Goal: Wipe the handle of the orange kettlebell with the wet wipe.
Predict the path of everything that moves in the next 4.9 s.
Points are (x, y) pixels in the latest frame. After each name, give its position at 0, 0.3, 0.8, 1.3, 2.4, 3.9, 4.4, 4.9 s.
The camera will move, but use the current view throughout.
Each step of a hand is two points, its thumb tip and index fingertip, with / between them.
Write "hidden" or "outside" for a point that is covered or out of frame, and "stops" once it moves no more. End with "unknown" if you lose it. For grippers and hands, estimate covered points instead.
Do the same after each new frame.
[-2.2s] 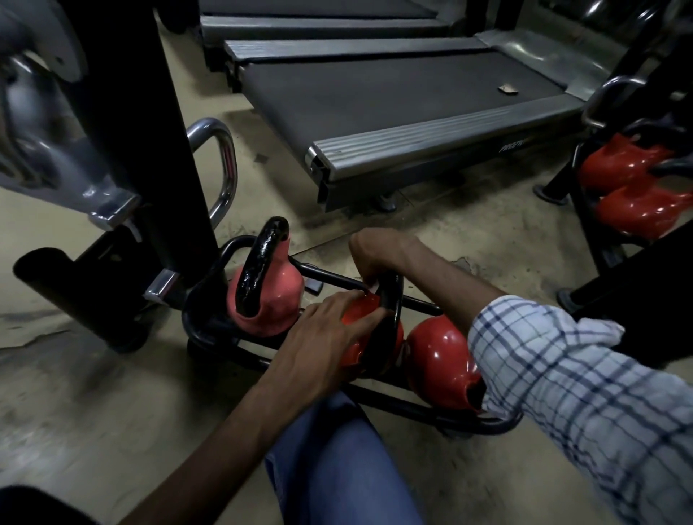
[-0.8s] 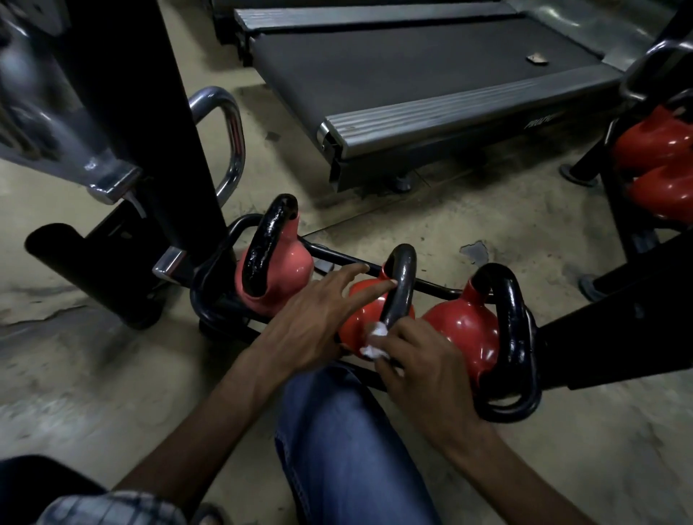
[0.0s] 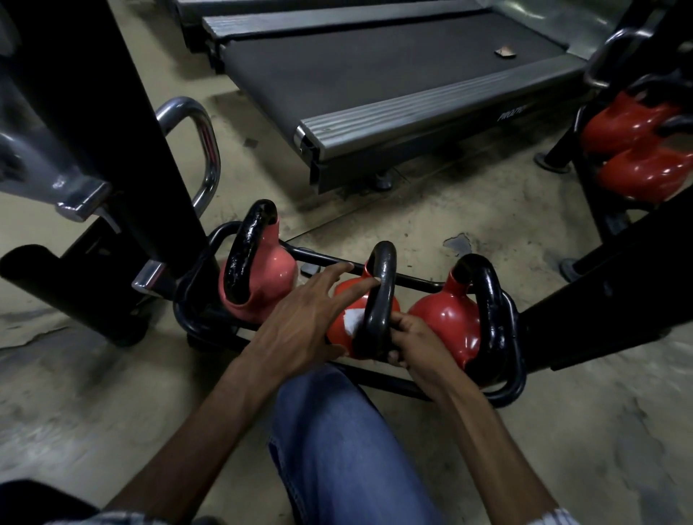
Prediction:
white wet wipe: (353, 322) (393, 319) (401, 247) (375, 335) hidden hidden (398, 251) (362, 243)
left hand: (346, 350)/(375, 274) (356, 356)/(376, 274) (367, 355)/(378, 272) (371, 353)/(359, 256) (368, 354)/(356, 257) (366, 356)/(382, 270) (365, 355)/(381, 270) (367, 351)/(343, 256)
right hand: (379, 329)/(362, 319) (388, 333)/(373, 315) (399, 249)/(399, 250) (375, 338)/(373, 339) (365, 247)/(373, 242) (391, 290)/(385, 283) (393, 251)/(393, 250) (359, 250)/(372, 239)

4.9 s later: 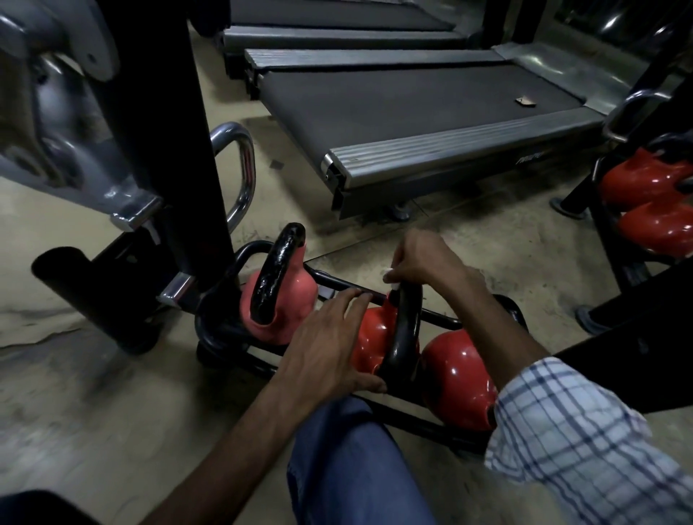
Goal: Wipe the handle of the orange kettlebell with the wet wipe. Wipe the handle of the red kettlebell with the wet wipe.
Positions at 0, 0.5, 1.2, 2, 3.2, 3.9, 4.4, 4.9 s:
white wet wipe: (388, 273) (382, 371) (418, 361) (418, 358) (416, 328) (528, 328) (494, 308) (517, 392)
left hand: (389, 385)/(372, 285) (379, 381)/(403, 296) (383, 388)/(409, 294) (389, 386)/(410, 294) (386, 388)/(407, 292) (514, 438)/(517, 352) (513, 431)/(514, 347) (510, 429)/(498, 328)
right hand: (384, 279)/(397, 270) (380, 375)/(381, 369) (409, 368)/(407, 350) (421, 363)/(421, 357) (417, 327)/(422, 329) (531, 329)/(531, 322) (486, 312)/(486, 298) (510, 397)/(507, 381)

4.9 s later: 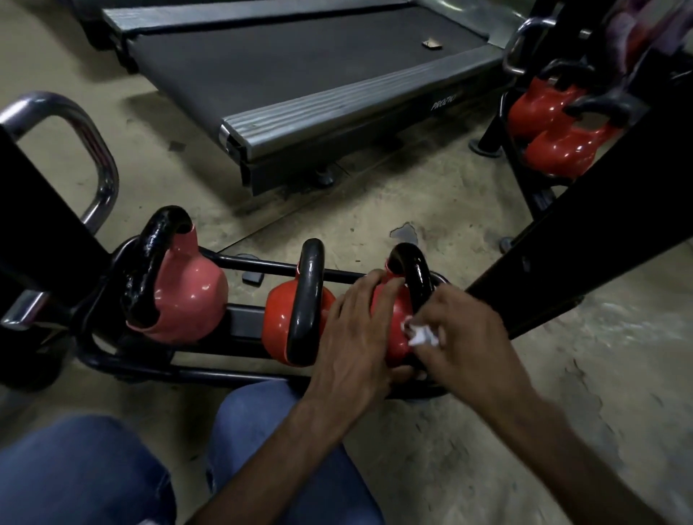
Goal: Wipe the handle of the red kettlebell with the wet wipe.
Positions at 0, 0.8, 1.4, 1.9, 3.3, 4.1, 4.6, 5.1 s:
white wet wipe: (421, 336) hidden hidden (426, 258) (416, 352) (433, 366) (402, 342) (442, 349)
left hand: (421, 372)/(396, 277) (417, 380)/(418, 277) (416, 382)/(418, 276) (417, 378)/(417, 276) (415, 377)/(409, 269) (383, 363)/(410, 269) (419, 386)/(413, 271) (423, 375)/(412, 269)
right hand: (416, 342)/(411, 327) (431, 345)/(430, 328) (423, 337)/(414, 320) (425, 260)/(425, 260) (408, 357)/(411, 344) (430, 364)/(443, 360) (420, 338)/(405, 335) (440, 346)/(432, 331)

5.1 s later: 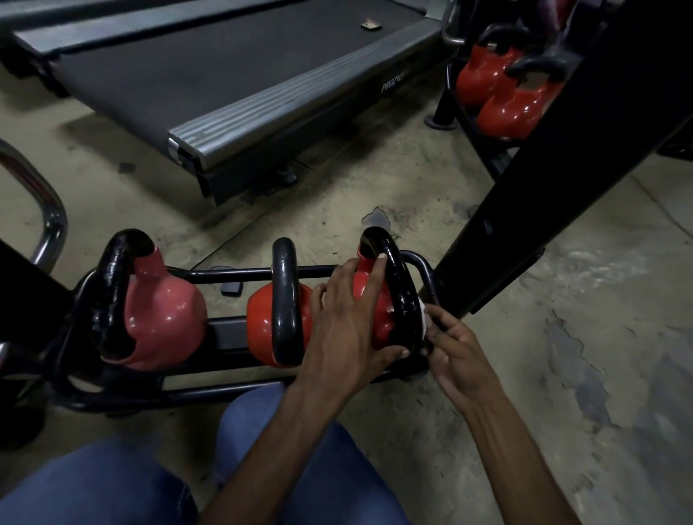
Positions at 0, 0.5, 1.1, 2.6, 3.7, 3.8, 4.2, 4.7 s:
white wet wipe: (424, 323) (385, 226) (366, 247) (370, 263) (404, 342) (405, 336) (421, 345) outside
left hand: (410, 351)/(382, 251) (409, 349)/(377, 253) (413, 347)/(349, 252) (412, 361)/(391, 257) (400, 336)/(390, 255) (410, 334)/(392, 254) (417, 349)/(389, 259) outside
right hand: (422, 320)/(413, 308) (378, 227)/(386, 230) (361, 251)/(371, 249) (393, 274)/(381, 268) (394, 346)/(412, 353) (397, 343)/(410, 347) (417, 354)/(424, 341) outside

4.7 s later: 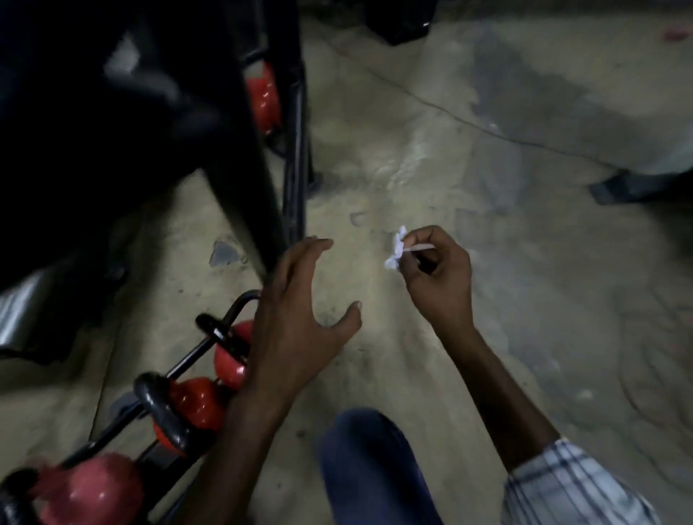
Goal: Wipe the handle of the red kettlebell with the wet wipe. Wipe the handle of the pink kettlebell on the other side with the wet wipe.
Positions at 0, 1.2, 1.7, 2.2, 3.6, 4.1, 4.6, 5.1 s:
white wet wipe: (398, 248) hidden hidden outside outside outside outside outside

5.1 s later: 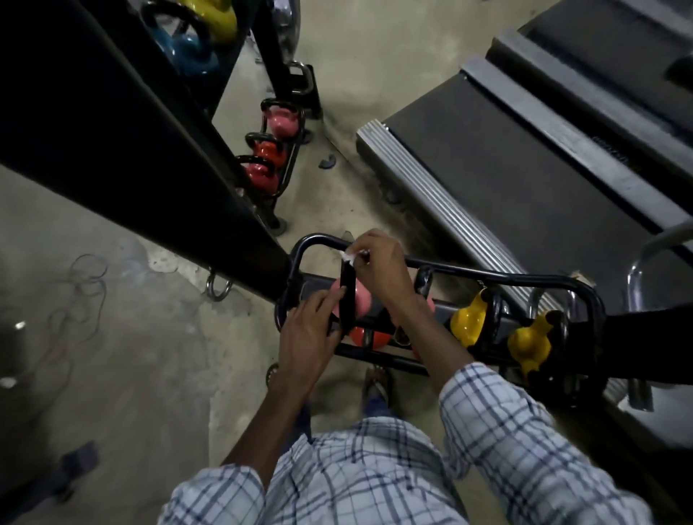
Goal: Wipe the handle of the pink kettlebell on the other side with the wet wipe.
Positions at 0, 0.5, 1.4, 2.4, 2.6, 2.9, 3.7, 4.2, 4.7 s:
white wet wipe: (349, 257) (339, 255) (357, 317) (347, 245) (335, 258) (337, 264) (345, 310) (356, 282) (352, 247)
left hand: (340, 332)/(340, 290) (340, 331)/(342, 293) (338, 332)/(339, 274) (341, 329)/(338, 274) (338, 329)/(337, 275) (343, 325)/(339, 273) (343, 316)/(327, 267) (342, 329)/(335, 269) (339, 327)/(336, 268)
right hand: (359, 258)/(350, 257) (348, 250)/(336, 248) (360, 321)/(357, 313) (347, 242)/(347, 247) (340, 257)/(335, 258) (335, 261)/(336, 254) (347, 320)/(339, 313) (355, 286)/(345, 287) (353, 244)/(352, 252)

